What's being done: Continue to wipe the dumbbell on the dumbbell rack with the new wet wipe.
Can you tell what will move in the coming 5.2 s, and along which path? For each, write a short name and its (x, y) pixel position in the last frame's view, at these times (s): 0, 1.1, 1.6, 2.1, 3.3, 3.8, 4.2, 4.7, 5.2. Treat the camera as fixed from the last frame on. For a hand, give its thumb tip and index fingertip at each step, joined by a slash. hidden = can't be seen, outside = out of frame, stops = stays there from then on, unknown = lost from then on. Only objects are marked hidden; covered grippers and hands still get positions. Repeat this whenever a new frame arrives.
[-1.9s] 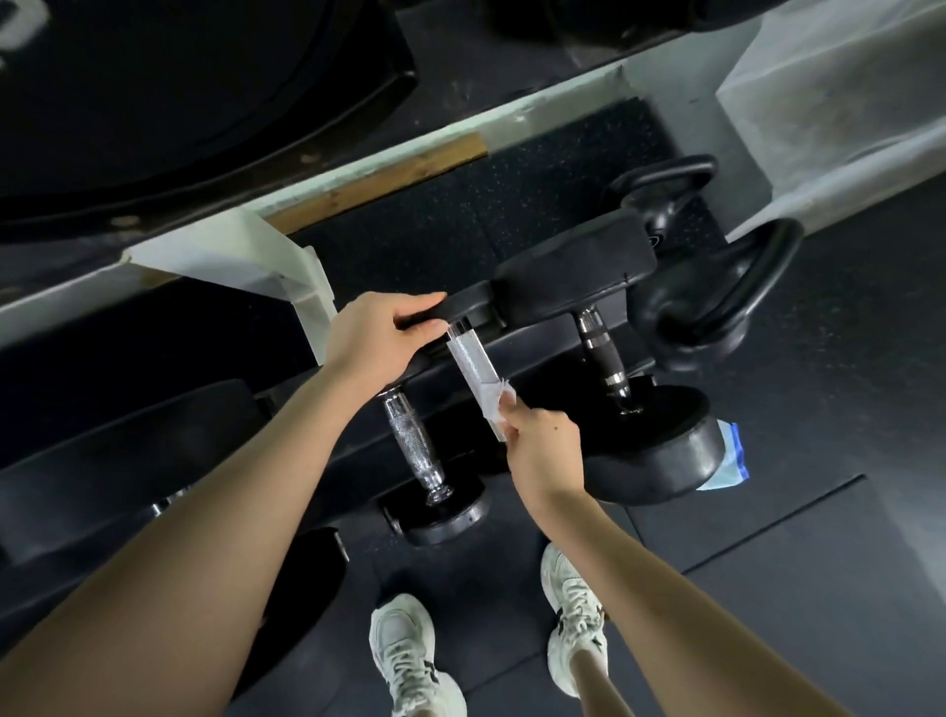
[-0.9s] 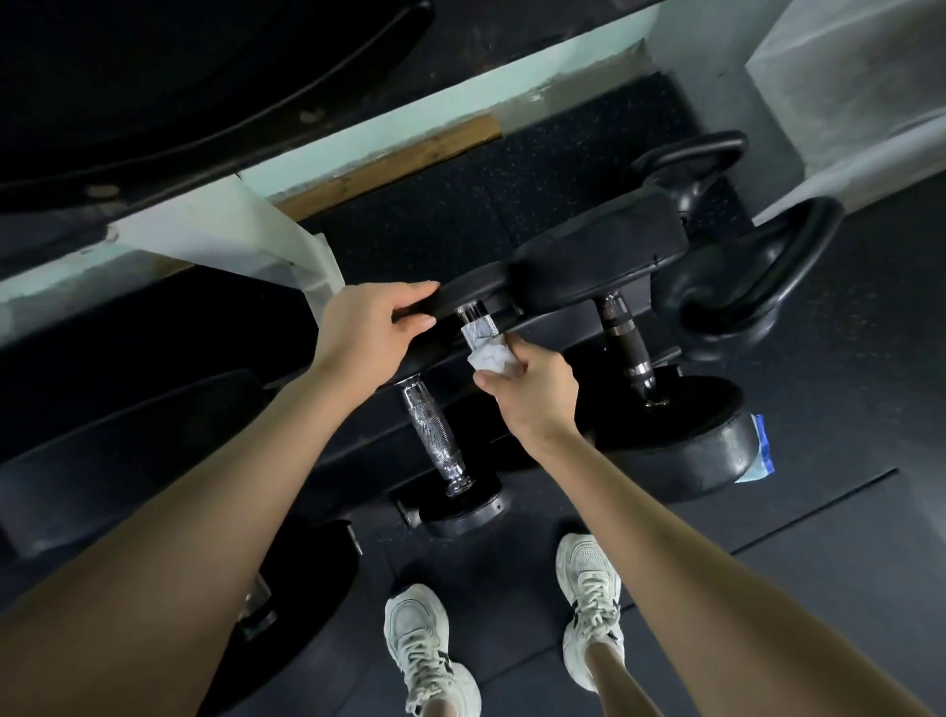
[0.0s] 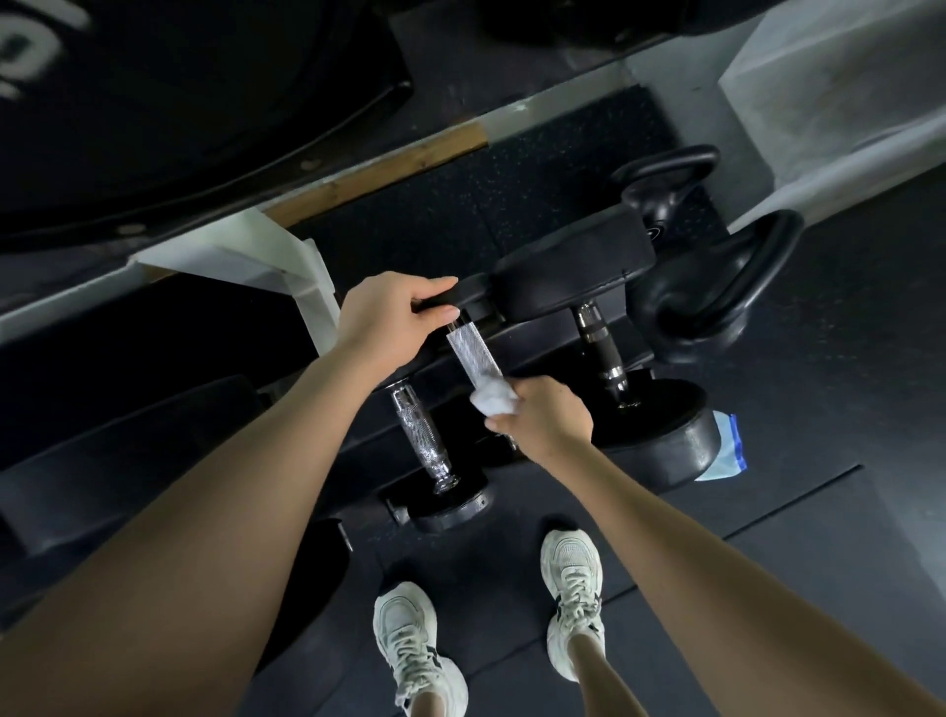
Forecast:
white wet wipe: (494, 396) (483, 379) (502, 417) (511, 402) (402, 437) (408, 421) (406, 417) (416, 445) (404, 443)
left hand: (457, 302)/(454, 272) (453, 303)/(451, 271) (452, 301)/(450, 271) (432, 314)/(433, 276) (371, 379)/(375, 345) (376, 380)/(371, 338) (373, 382)/(370, 340) (333, 384)/(338, 373) (356, 457)/(364, 446)
right hand: (486, 416)/(504, 411) (502, 375)/(488, 359) (516, 409)/(507, 398) (523, 394)/(509, 397) (410, 406)/(419, 386) (390, 414)/(404, 406) (391, 411)/(401, 406) (416, 432)/(439, 428) (418, 446)/(426, 431)

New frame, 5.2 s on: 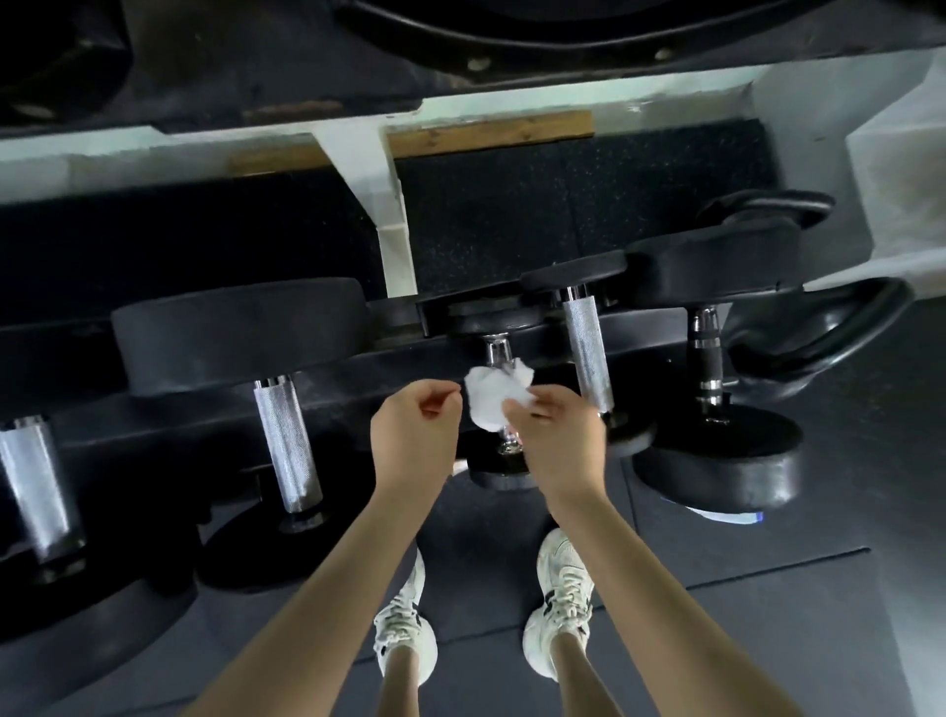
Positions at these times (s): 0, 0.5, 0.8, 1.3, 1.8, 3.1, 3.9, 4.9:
white wet wipe: (497, 395) (500, 383) (499, 377) (504, 385) (508, 432) (271, 442) (285, 402) (292, 449)
left hand: (451, 393)/(460, 385) (486, 366)/(473, 360) (484, 351)/(490, 359) (507, 376)/(501, 393) (507, 429)/(485, 455) (243, 452)/(247, 453) (269, 387)/(279, 396) (276, 404)/(289, 409)
right hand: (513, 400)/(520, 389) (511, 378)/(512, 375) (511, 358)/(503, 366) (515, 387)/(524, 411) (535, 436)/(541, 462) (310, 435)/(314, 404) (279, 386)/(303, 375) (275, 409)/(281, 408)

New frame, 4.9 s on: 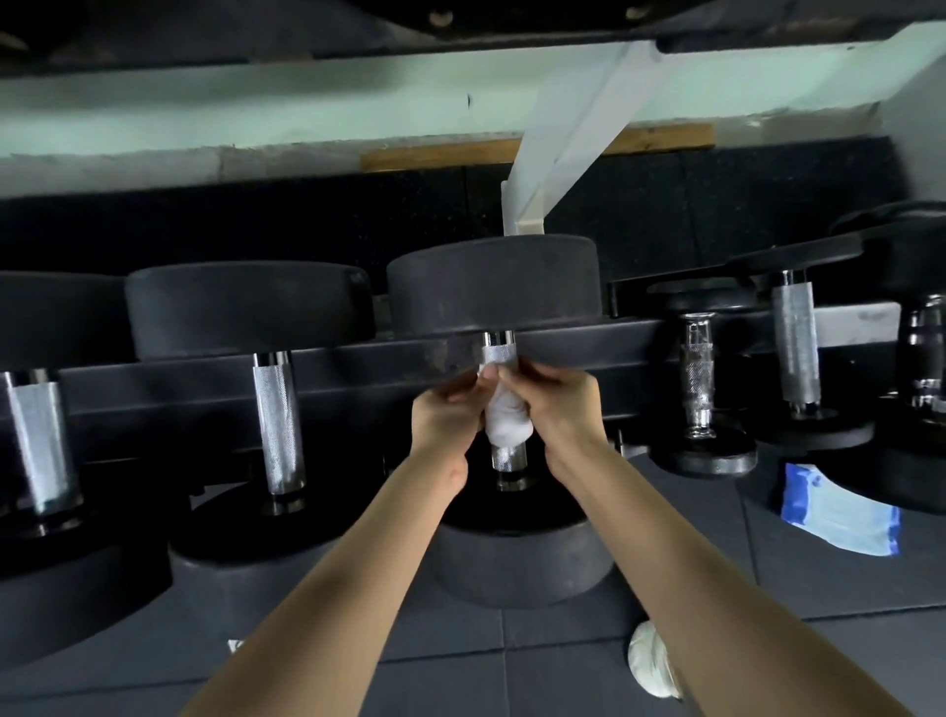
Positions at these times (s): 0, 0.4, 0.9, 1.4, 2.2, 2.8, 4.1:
white wet wipe: (506, 411) (507, 431) (507, 447) (508, 448) (503, 397) (504, 440) (279, 430)
left hand: (496, 365)/(497, 374) (504, 385)/(497, 391) (512, 473)/(485, 476) (519, 475)/(495, 474) (506, 384)/(495, 383) (507, 431)/(488, 442) (208, 397)/(199, 384)
right hand: (495, 371)/(498, 370) (493, 396)/(498, 393) (513, 469)/(549, 474) (502, 474)/(530, 472) (506, 383)/(502, 376) (511, 429)/(523, 448) (316, 394)/(349, 399)

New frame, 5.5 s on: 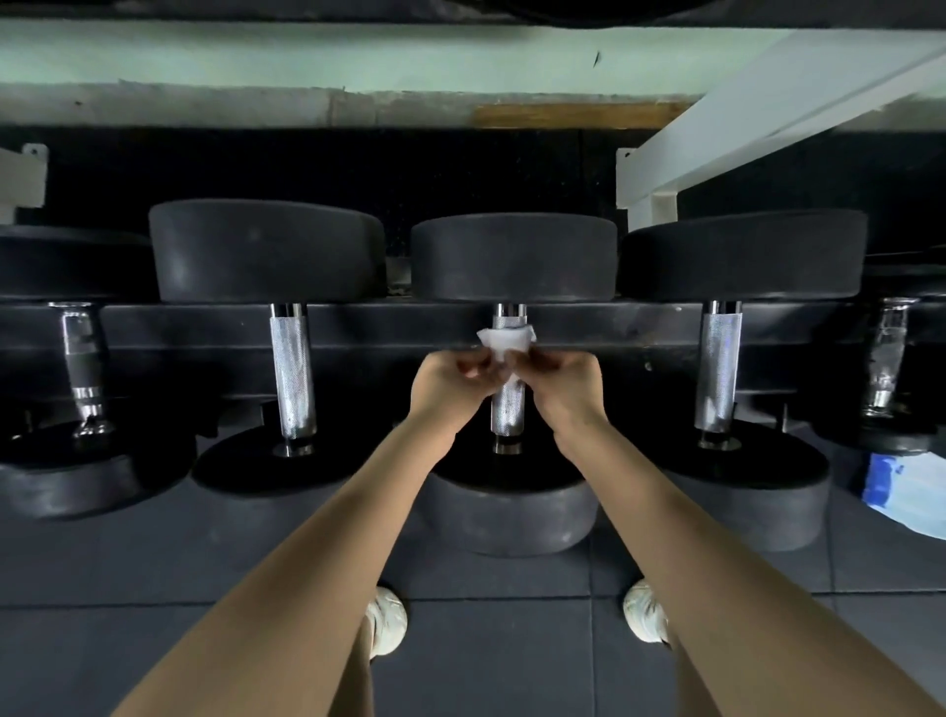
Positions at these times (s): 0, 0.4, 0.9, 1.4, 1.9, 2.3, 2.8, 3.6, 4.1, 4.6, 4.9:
white wet wipe: (507, 344) (510, 340) (511, 343) (512, 354) (506, 388) (506, 380) (506, 399) (445, 413) (300, 447) (289, 372) (286, 375)
left hand: (510, 357)/(500, 353) (501, 342)/(492, 345) (505, 358)/(497, 360) (496, 343)/(480, 334) (501, 414)/(495, 397) (509, 385)/(500, 382) (506, 423)/(496, 426) (434, 426)/(423, 410) (252, 440)/(255, 420) (248, 360)/(230, 342) (244, 353)/(246, 339)
right hand: (502, 354)/(504, 359) (494, 347)/(504, 366) (495, 360)/(502, 377) (523, 328)/(542, 331) (498, 404)/(506, 409) (496, 403)/(508, 413) (502, 429)/(520, 437) (481, 426)/(499, 381) (348, 421)/(350, 423) (323, 352)/(348, 330) (324, 360)/(354, 339)

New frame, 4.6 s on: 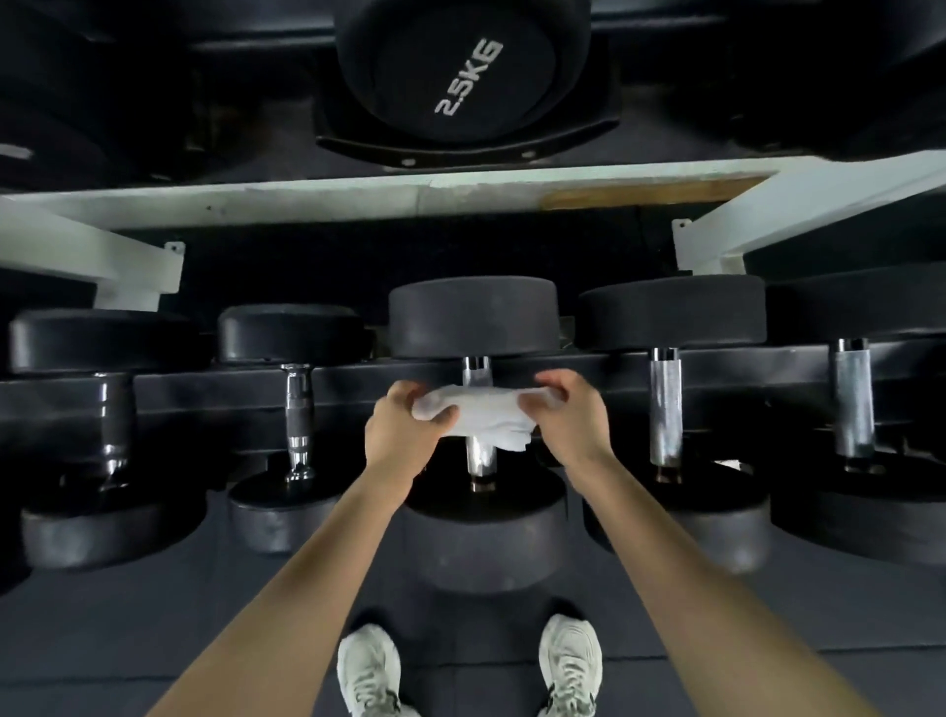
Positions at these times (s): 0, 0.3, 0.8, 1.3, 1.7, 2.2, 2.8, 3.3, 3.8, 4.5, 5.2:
white wet wipe: (486, 414) (478, 418) (478, 408) (483, 395) (484, 392) (480, 393) (482, 395) (482, 398) (480, 416) (479, 421) (478, 427)
left hand: (455, 405)/(429, 391) (446, 400)/(438, 389) (476, 404)/(471, 396) (481, 378)/(481, 380) (481, 392)/(475, 373) (478, 385)/(476, 373) (475, 384)/(468, 370) (478, 390)/(469, 373) (487, 451)/(479, 435) (480, 452)/(470, 408) (484, 464)/(492, 427)
right hand: (521, 395)/(533, 376) (515, 402)/(533, 384) (474, 409)/(481, 432) (469, 381)/(479, 379) (476, 388)/(488, 372) (471, 375)/(481, 375) (469, 391)/(478, 379) (474, 396)/(482, 391) (476, 445)/(491, 432) (472, 469)/(488, 442) (473, 479)/(484, 448)

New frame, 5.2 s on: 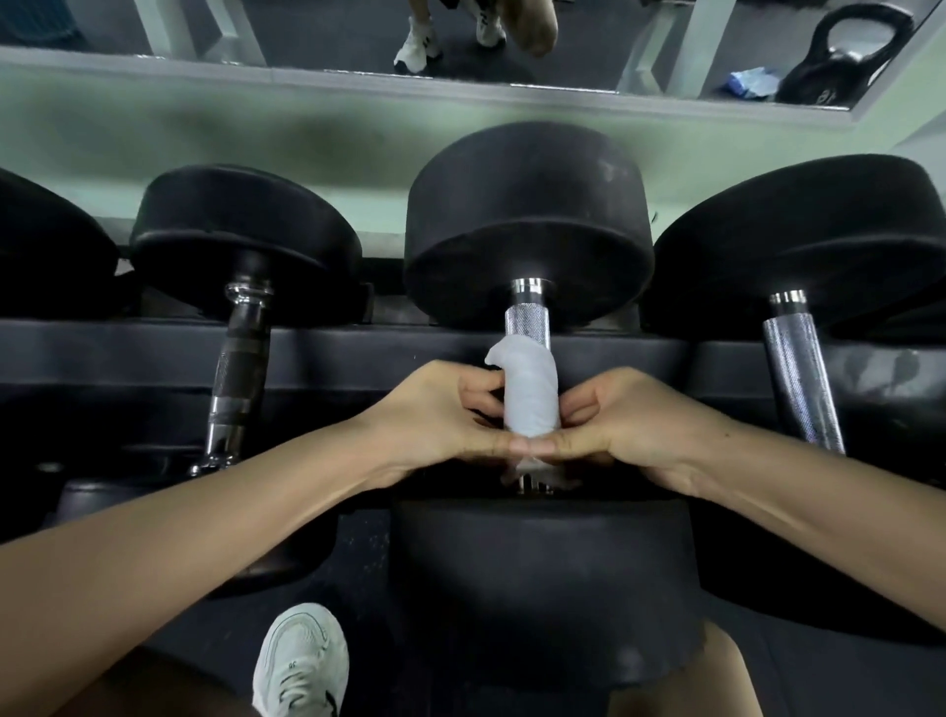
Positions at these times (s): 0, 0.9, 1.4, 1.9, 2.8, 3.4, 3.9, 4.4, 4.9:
white wet wipe: (528, 390) (522, 304) (544, 360) (590, 347) (541, 359) (529, 358) (523, 343) (528, 422) (478, 354)
left hand: (537, 451)/(546, 398) (529, 328)/(529, 319) (510, 390)/(502, 365) (572, 386)/(562, 341) (517, 330)/(519, 326) (530, 336)/(515, 346) (529, 316)/(514, 322) (535, 414)/(513, 411) (425, 348)/(418, 324)
right hand: (526, 462)/(528, 440) (517, 312)/(528, 313) (550, 374)/(567, 375) (592, 355)/(597, 327) (565, 327)/(569, 317) (524, 331)/(545, 350) (517, 311)/(531, 321) (526, 410)/(558, 401) (496, 342)/(535, 318)

